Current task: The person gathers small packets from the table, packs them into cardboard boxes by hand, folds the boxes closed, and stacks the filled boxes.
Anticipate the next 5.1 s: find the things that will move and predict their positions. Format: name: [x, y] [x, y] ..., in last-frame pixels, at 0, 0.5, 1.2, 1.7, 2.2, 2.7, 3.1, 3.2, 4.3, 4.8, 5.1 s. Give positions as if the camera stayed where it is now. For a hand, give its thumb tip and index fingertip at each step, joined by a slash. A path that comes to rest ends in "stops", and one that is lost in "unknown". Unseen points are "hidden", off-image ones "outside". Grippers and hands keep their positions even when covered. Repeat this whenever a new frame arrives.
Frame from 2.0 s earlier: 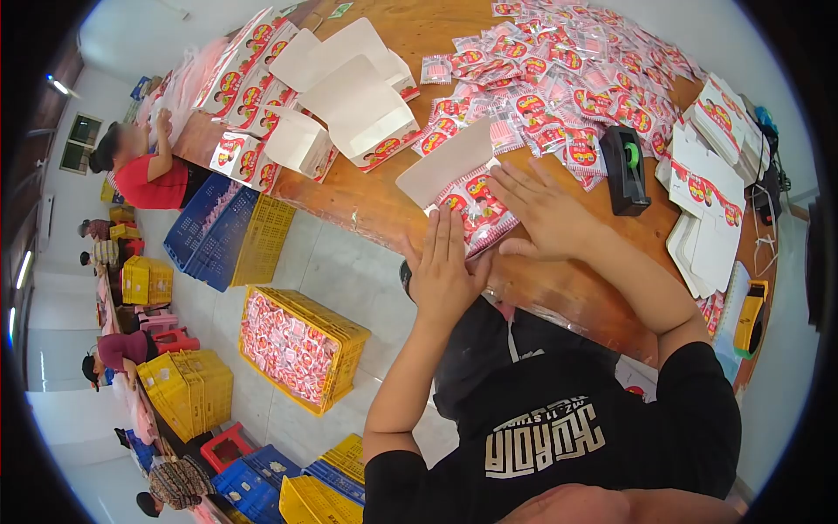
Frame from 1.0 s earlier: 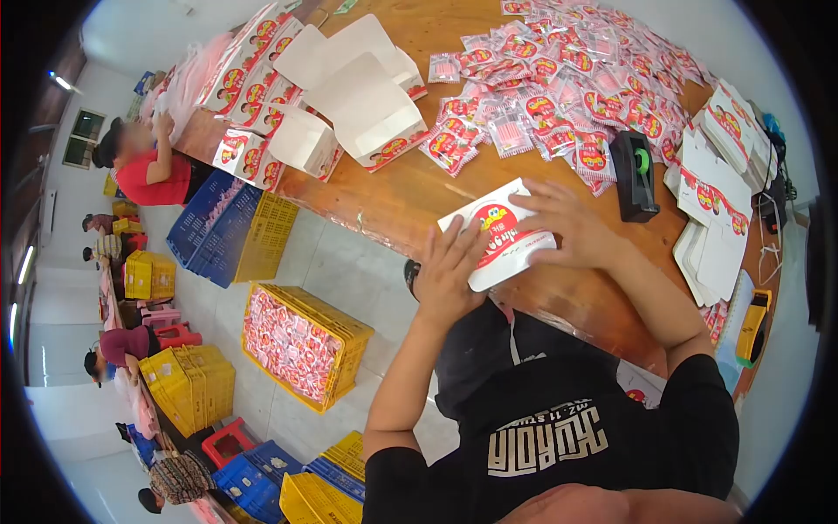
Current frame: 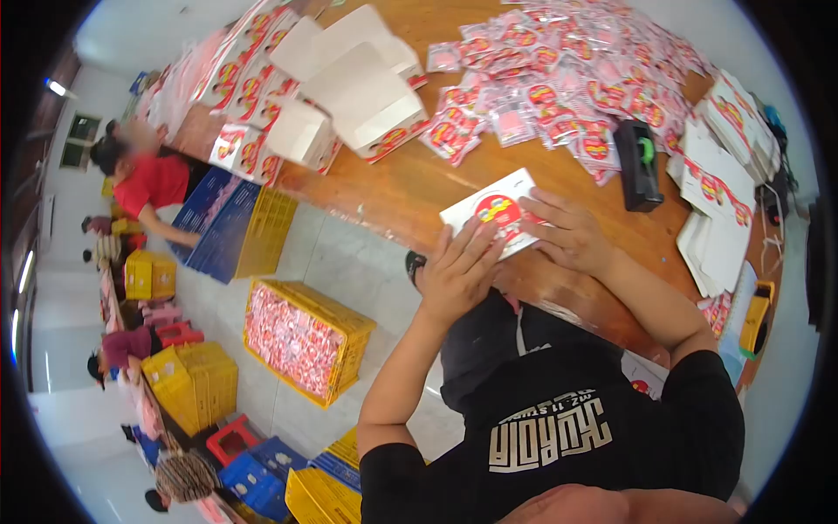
red and white cardboard box: [496, 219] [514, 203] [515, 204] [516, 204] [513, 205] [512, 204] [506, 214] [465, 223] [215, 139] stops
red and white cardboard box: [306, 136] [306, 136] [306, 136] [306, 136] [306, 136] [306, 136] [306, 136] [306, 136] [304, 140] [381, 178] [372, 178]
left hand: [497, 265]/[502, 237] [524, 245]/[526, 220] [526, 243]/[528, 220] [526, 242]/[527, 222] [525, 244]/[527, 221] [522, 247]/[529, 229] [510, 258]/[464, 209] [479, 262]/[425, 228] [314, 153]/[294, 147] [430, 189]/[417, 194] [480, 209]/[466, 196]
right hand: [536, 245]/[523, 224] [660, 203]/[668, 199] [658, 210]/[651, 210] [607, 275]/[606, 277] [544, 240]/[542, 245] [537, 243]/[548, 246] [526, 258]/[535, 251] [508, 269]/[524, 266] [462, 260]/[478, 258] [474, 239]/[482, 235] [537, 85]/[551, 60]

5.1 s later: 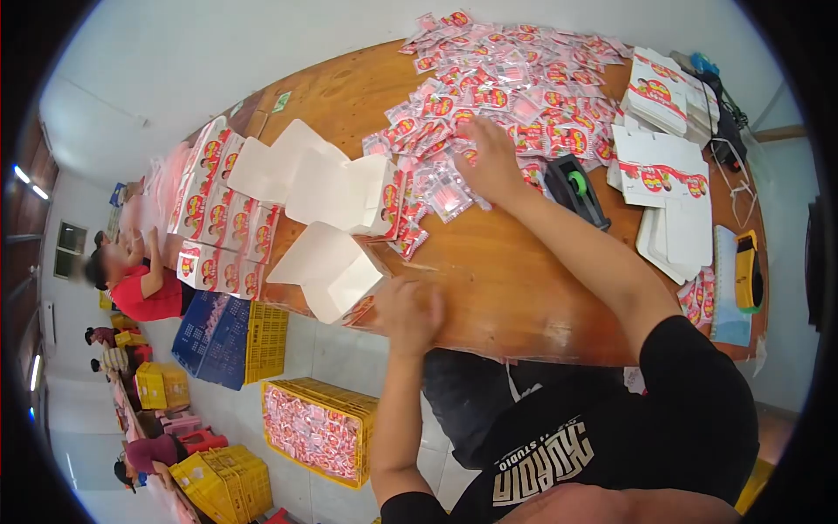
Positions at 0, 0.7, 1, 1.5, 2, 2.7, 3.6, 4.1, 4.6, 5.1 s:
bunch of pink snack packets: hidden hidden hidden hidden [516, 286] [515, 319] [526, 310] [520, 307] [519, 298] [524, 300]
left hand: [434, 288]/[417, 282] [445, 278]/[424, 263] [448, 269]/[406, 245] [471, 286]/[453, 260] [466, 289]/[457, 265] [521, 333]/[496, 284] [514, 327]/[507, 298] [514, 316]/[492, 278] [513, 313]/[499, 285] [513, 317]/[507, 294]
right hand: [456, 156]/[463, 127] [546, 111]/[575, 96] [509, 138]/[531, 118] [478, 216]/[479, 178] [538, 309]/[526, 299] [533, 325]/[522, 311] [537, 287]/[543, 266] [536, 207]/[521, 186] [507, 202]/[515, 181] [526, 243]/[522, 203]

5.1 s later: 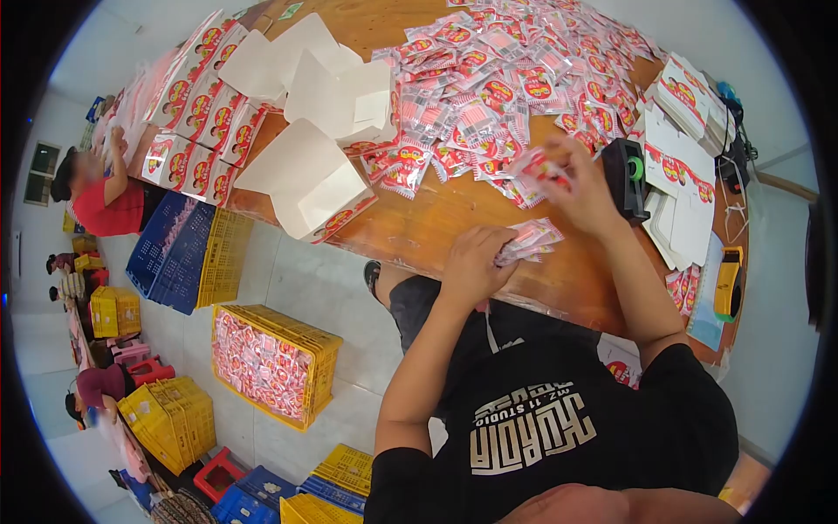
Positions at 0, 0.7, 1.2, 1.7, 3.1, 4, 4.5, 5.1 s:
red and white cardboard box: [321, 191] [321, 191] [321, 191] [321, 191] [321, 191] [321, 191] [339, 187] [354, 230]
left hand: [511, 258]/[512, 231] [517, 253]/[489, 208] [517, 258]/[500, 224] [521, 262]/[506, 220] [521, 274]/[499, 213] [314, 254]/[263, 254] [337, 229]/[267, 207] [373, 262]/[287, 242]
right hand: [541, 183]/[546, 142] [509, 182]/[516, 145] [535, 197]/[534, 180] [523, 186]/[521, 180] [527, 258]/[524, 232] [526, 260]/[529, 219] [537, 271]/[534, 229] [541, 270]/[534, 232]

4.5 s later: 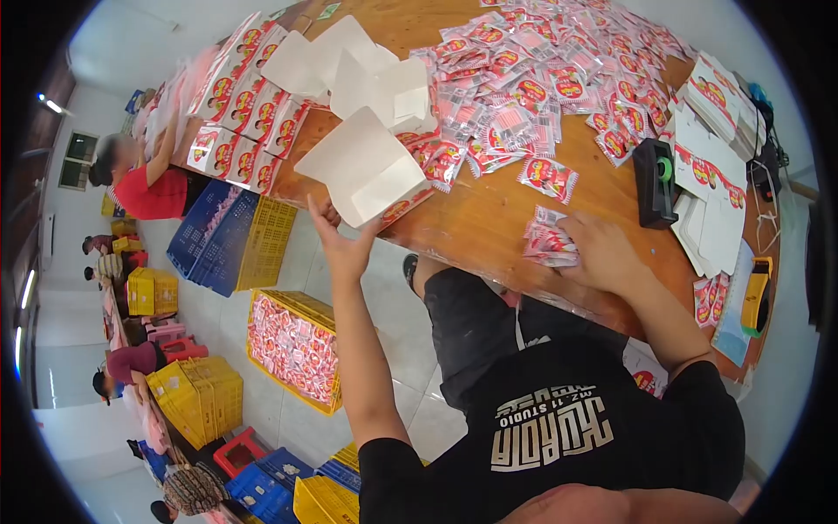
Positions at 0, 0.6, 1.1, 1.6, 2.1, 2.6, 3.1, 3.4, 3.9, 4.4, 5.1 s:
red and white cardboard box: [377, 179] [390, 219] [473, 213] [496, 223] [500, 217] [500, 217] [498, 217] [497, 218] [496, 219] [346, 196] [357, 187]
bunch of pink snack packets: [551, 238] [555, 245] [550, 260] [493, 228] [495, 226] [498, 225] [492, 226] [497, 231] [489, 237] [351, 201] [362, 188]
left hand: [374, 219]/[309, 195] [407, 251]/[326, 228] [487, 257]/[411, 218] [521, 253]/[440, 233] [523, 250]/[443, 231] [524, 254]/[443, 234] [521, 252]/[446, 233] [523, 254]/[444, 231] [527, 261]/[448, 219] [369, 223]/[308, 215] [512, 215]/[489, 169]
right hand: [563, 268]/[562, 226] [567, 267]/[562, 229] [557, 283]/[556, 243] [499, 248]/[512, 202] [511, 238]/[514, 214] [517, 205]/[513, 172] [500, 233]/[502, 215] [498, 217]/[497, 206] [489, 244]/[492, 234] [566, 249]/[573, 241] [529, 201]/[527, 165]

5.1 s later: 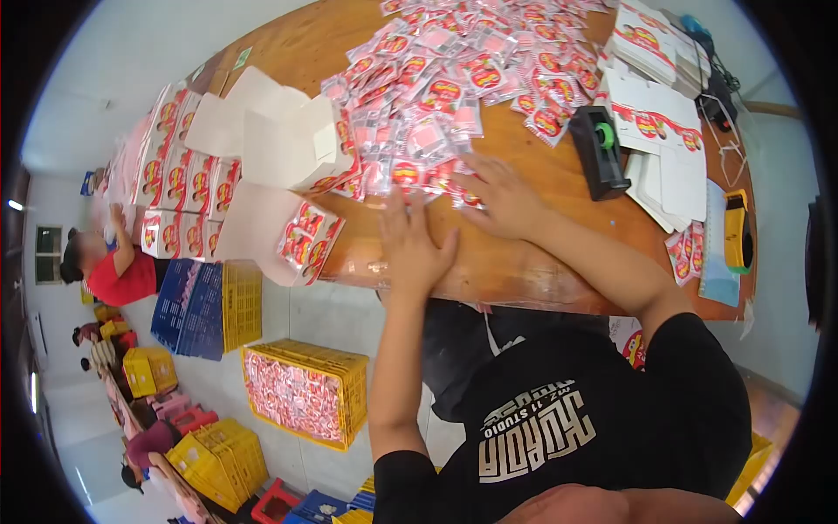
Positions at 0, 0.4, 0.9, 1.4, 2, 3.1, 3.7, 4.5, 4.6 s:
bunch of pink snack packets: hidden [474, 221] [470, 250] [471, 249] [476, 254] [475, 250] stops
left hand: [452, 228]/[416, 189] [469, 237]/[438, 202] [481, 257]/[452, 217] [475, 252]/[458, 241] [480, 264]/[468, 254] [476, 259]/[460, 243] [474, 256]/[455, 238] stops
right hand: [467, 209]/[455, 173] [507, 227]/[510, 202] [484, 255]/[471, 239] [459, 218]/[452, 197] [514, 209]/[515, 195] [441, 194]/[425, 167] [485, 212]/[486, 186] [473, 165]/[469, 148] [478, 177]/[473, 156]

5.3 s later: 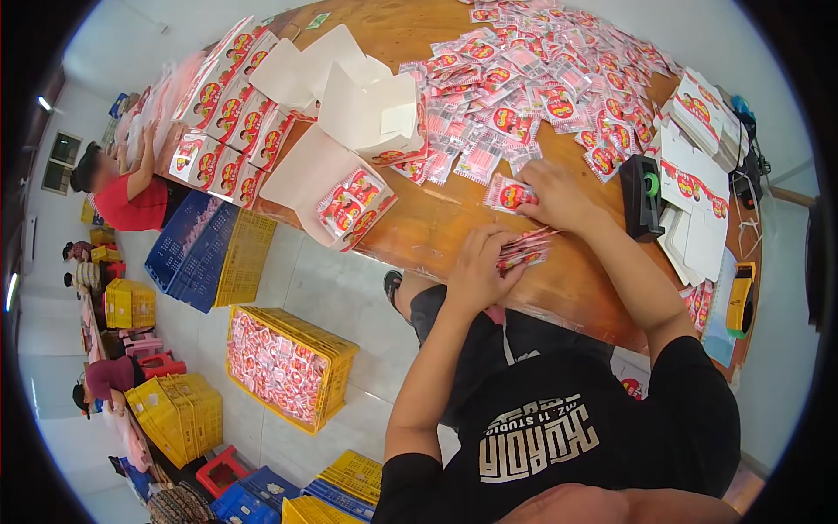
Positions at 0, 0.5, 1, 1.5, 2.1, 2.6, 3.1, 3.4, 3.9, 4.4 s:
left hand: [520, 264]/[512, 235] [520, 264]/[503, 229] [521, 265]/[511, 231] [520, 266]/[511, 232] [521, 266]/[512, 229] [523, 260]/[488, 198] [524, 264]/[483, 202] [522, 263]/[480, 202] [520, 269]/[480, 203] [463, 273]/[413, 246]
right hand: [524, 209]/[523, 183] [523, 198]/[526, 198] [525, 168]/[528, 145] [531, 148]/[539, 126] [536, 201]/[531, 185] [541, 214]/[534, 205] [553, 209]/[529, 194] [516, 253]/[505, 212] [528, 268]/[506, 224] [528, 268]/[517, 223]

